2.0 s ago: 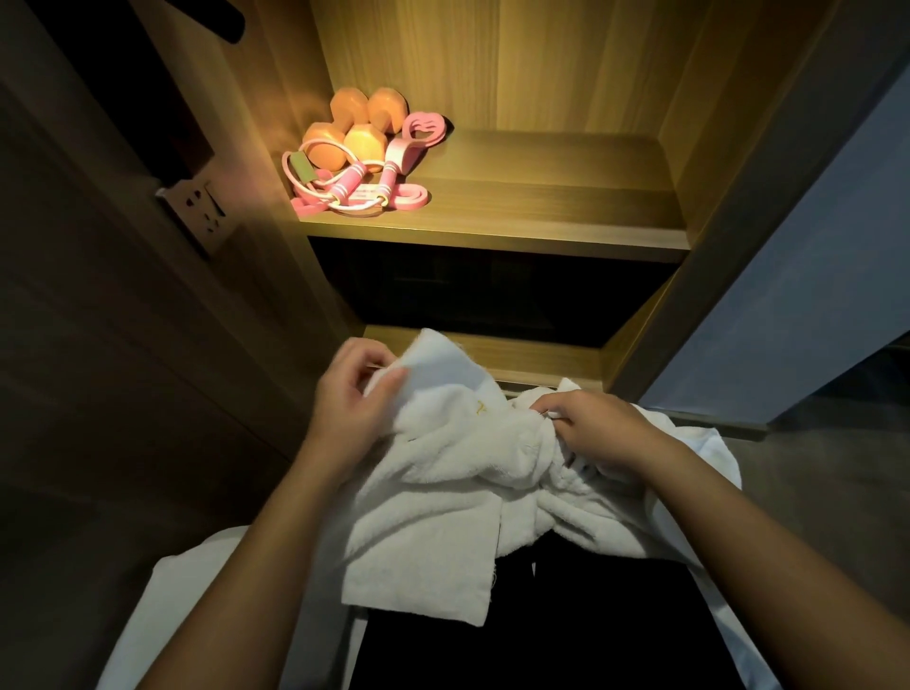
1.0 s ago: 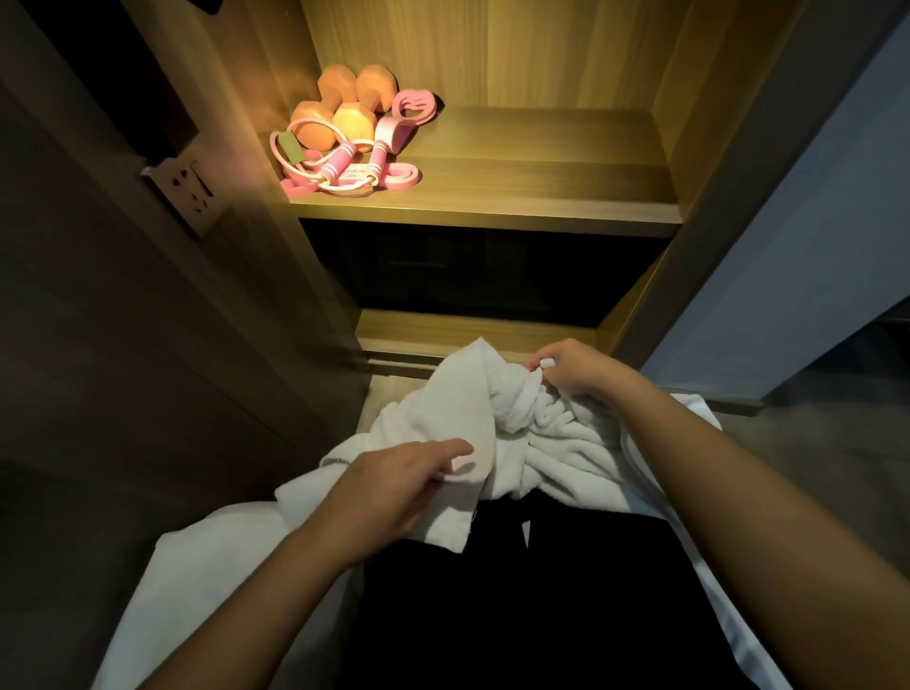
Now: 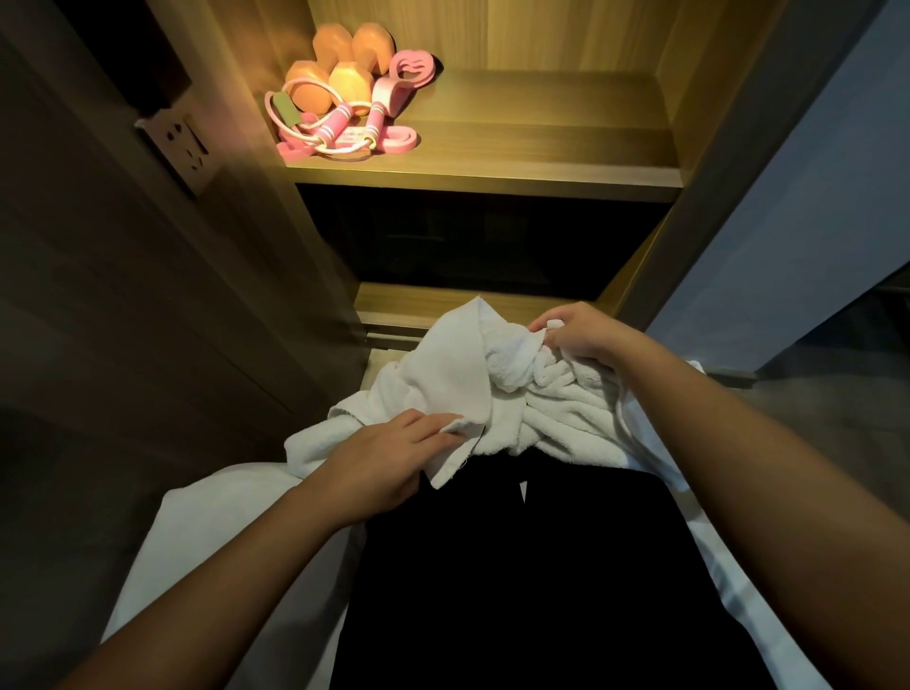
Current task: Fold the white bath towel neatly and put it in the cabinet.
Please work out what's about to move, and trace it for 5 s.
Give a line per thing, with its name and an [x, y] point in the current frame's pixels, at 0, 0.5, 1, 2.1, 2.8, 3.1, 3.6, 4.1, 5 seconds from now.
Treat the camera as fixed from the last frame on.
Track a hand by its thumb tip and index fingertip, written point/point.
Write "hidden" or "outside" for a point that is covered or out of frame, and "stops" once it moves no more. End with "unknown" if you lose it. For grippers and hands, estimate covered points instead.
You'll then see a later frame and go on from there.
white bath towel: [495, 391] [504, 392] [527, 399] [524, 396] [514, 397] [516, 398] [526, 386] [519, 237] [517, 199]
left hand: [428, 470]/[468, 430] [431, 359]/[447, 348] [498, 342]/[500, 343] [469, 347]/[475, 349] [479, 354]/[489, 354] [493, 360]/[493, 361] [455, 330]/[457, 346] [174, 6]/[173, 4] outside
right hand: [549, 337]/[528, 334] [537, 326]/[532, 299] [500, 353]/[504, 350] [500, 364]/[498, 369] [503, 364]/[507, 378] [503, 365]/[508, 380] [600, 344]/[586, 342] outside/[874, 69] outside

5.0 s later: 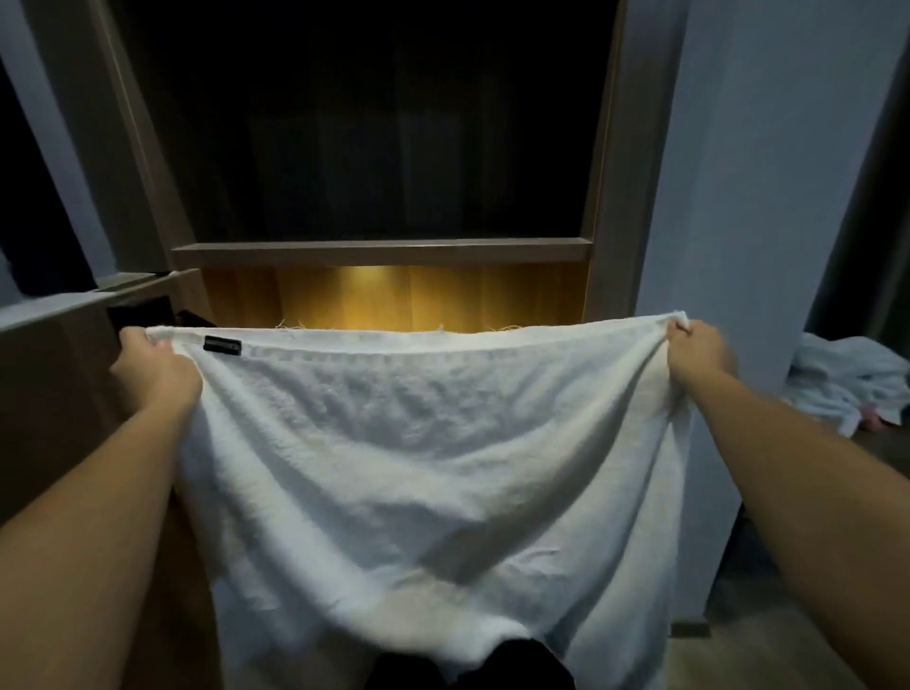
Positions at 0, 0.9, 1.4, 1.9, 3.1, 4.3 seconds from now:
white bath towel: [441, 491] [458, 511] [441, 498] [436, 520] [446, 525] [454, 537]
left hand: [154, 344]/[154, 347] [484, 384]/[474, 388] [407, 333]/[397, 347] [367, 335]/[362, 349] [466, 393]/[458, 406] [485, 455]/[479, 459]
right hand: [679, 320]/[680, 339] [490, 364]/[484, 376] [526, 518]/[521, 518] [618, 639]/[617, 642] [489, 458]/[492, 413] [498, 445]/[501, 440]

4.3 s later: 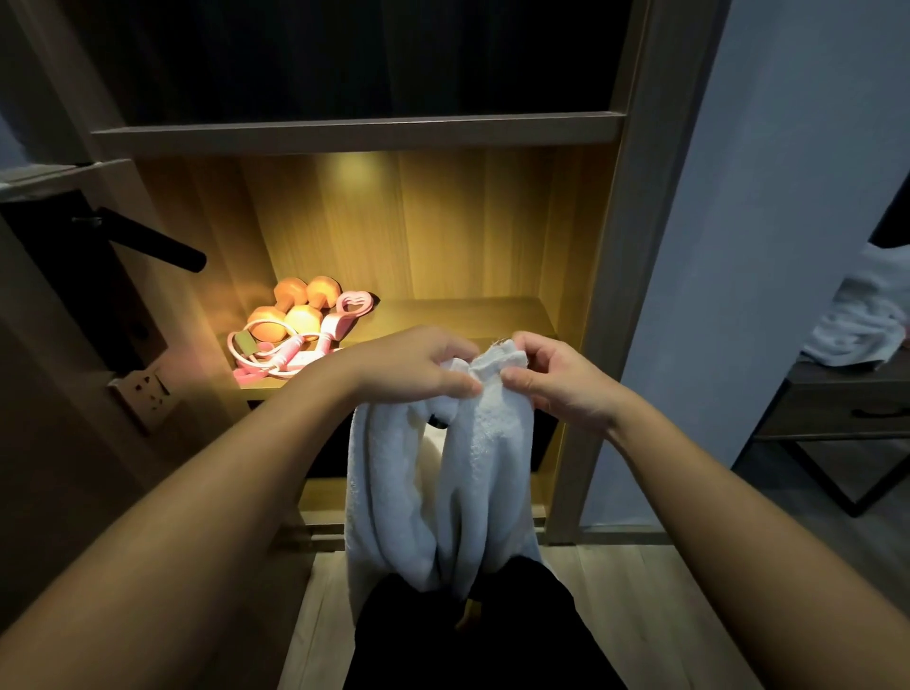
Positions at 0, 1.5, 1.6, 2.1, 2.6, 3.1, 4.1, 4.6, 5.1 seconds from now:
white bath towel: [444, 477] [446, 485] [450, 487] [460, 446] [467, 436] [448, 461] [491, 468] [480, 472] [467, 455]
left hand: [481, 384]/[474, 388] [484, 359]/[471, 367] [456, 322]/[448, 336] [442, 364]/[423, 358] [346, 459]/[341, 456] [239, 541]/[234, 545] [458, 327]/[458, 316] [457, 336]/[447, 315] [399, 316]/[390, 310]
right hand: [497, 373]/[501, 367] [497, 362]/[497, 377] [493, 354]/[488, 369] [478, 276]/[473, 297] [539, 248]/[531, 262] [568, 257]/[561, 266] [456, 327]/[448, 331] [451, 334]/[458, 352] [486, 332]/[480, 320]

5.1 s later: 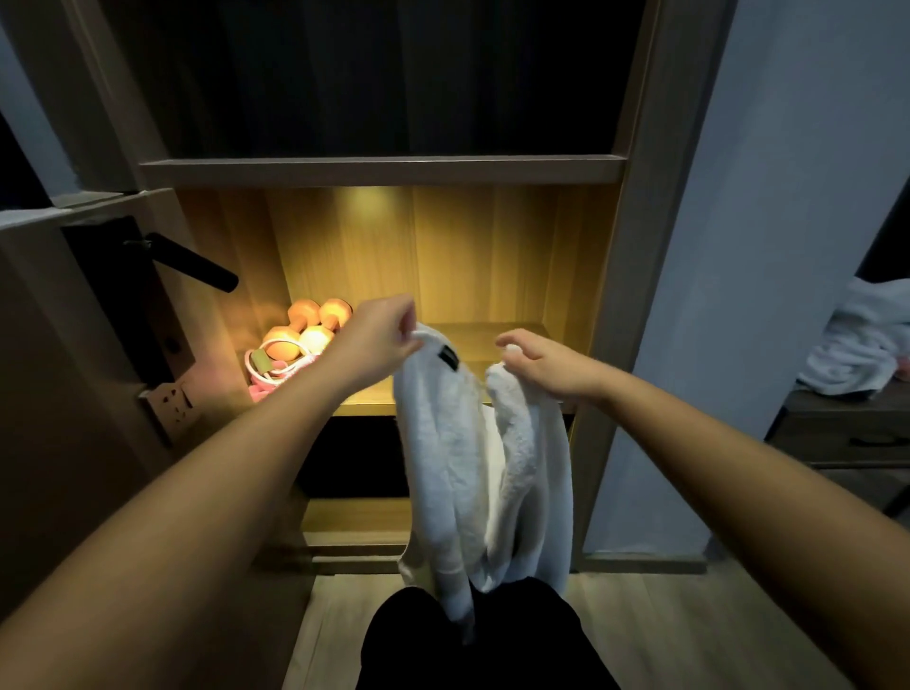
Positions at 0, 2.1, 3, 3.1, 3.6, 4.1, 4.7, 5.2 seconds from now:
white bath towel: [481, 469] [458, 449] [471, 490] [471, 491] [470, 490] [464, 431] [472, 271] [472, 349]
left hand: [419, 336]/[411, 330] [245, 314]/[251, 307] [448, 338]/[443, 343] [455, 339]/[457, 343] [470, 354]/[446, 341] [467, 300]/[456, 286] [329, 106]/[340, 109] [368, 232]/[368, 239]
right hand: [500, 353]/[493, 341] [634, 302]/[633, 300] [460, 343]/[462, 354] [461, 341]/[458, 347] [454, 374]/[447, 363] [467, 246]/[461, 240] [576, 26]/[570, 24] [594, 168]/[580, 176]

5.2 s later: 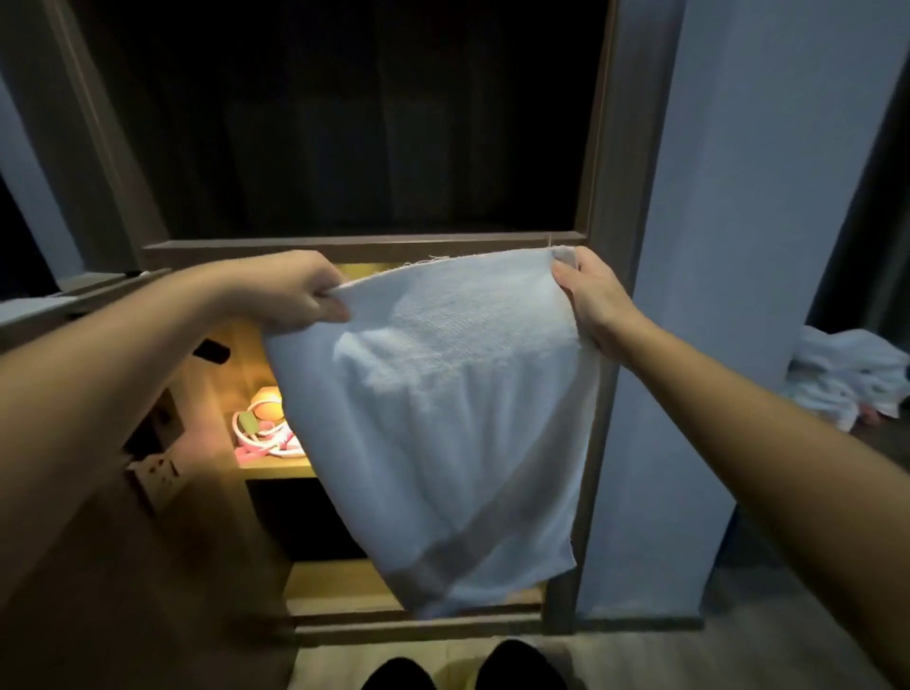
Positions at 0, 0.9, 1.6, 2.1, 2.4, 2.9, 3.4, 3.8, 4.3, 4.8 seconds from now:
white bath towel: [448, 420] outside outside outside outside outside outside outside [465, 520] [508, 498]
left hand: [351, 317]/[351, 323] [396, 661]/[384, 639] outside outside/[389, 688] outside outside [383, 639]/[381, 656] outside [343, 480]/[345, 476] [320, 505]/[357, 494]
right hand: [550, 258]/[539, 263] [562, 613]/[564, 608] [554, 615]/[562, 603] [559, 618]/[563, 603] [558, 620]/[563, 604] [554, 619]/[557, 603] [564, 617]/[565, 603] [563, 593]/[560, 584] [583, 396]/[576, 394] [561, 318]/[554, 316]

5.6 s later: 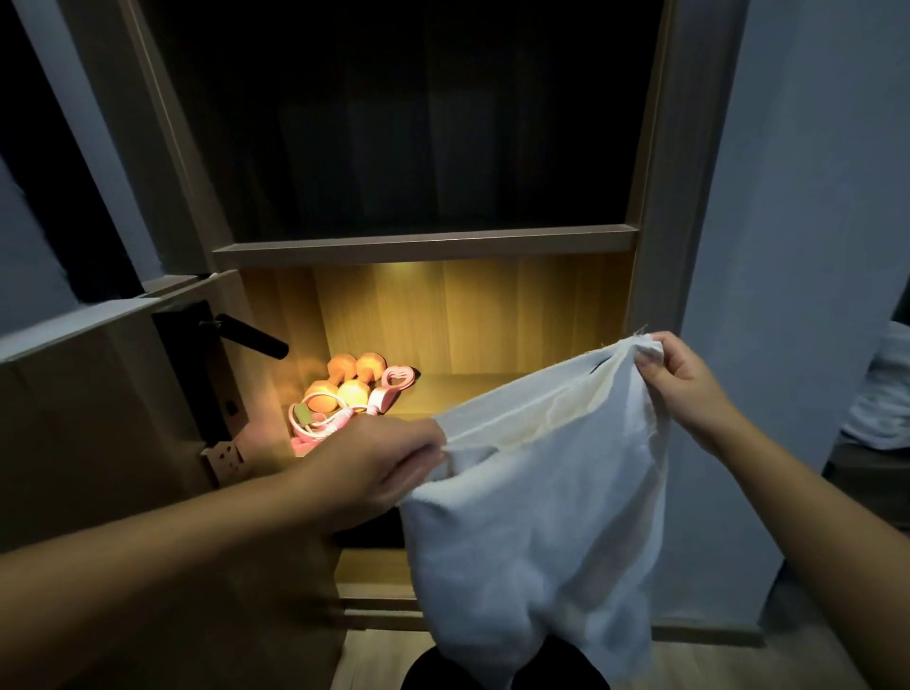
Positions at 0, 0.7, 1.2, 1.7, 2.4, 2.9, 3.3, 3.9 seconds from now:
white bath towel: [537, 512] [546, 532] [530, 516] [556, 475] [574, 461] [542, 469] [515, 462] [492, 418]
left hand: [445, 447]/[441, 453] [475, 509]/[495, 498] [444, 432]/[423, 450] [392, 459]/[405, 461] [454, 399]/[460, 392] [447, 481]/[444, 452] [426, 381]/[420, 364] [416, 315]/[406, 304]
right hand: [630, 348]/[623, 347] [611, 357]/[602, 358] [625, 364]/[615, 368] [607, 309]/[592, 316] [669, 271]/[654, 276] [631, 304]/[620, 309] [619, 287]/[618, 286] [609, 249]/[608, 253]

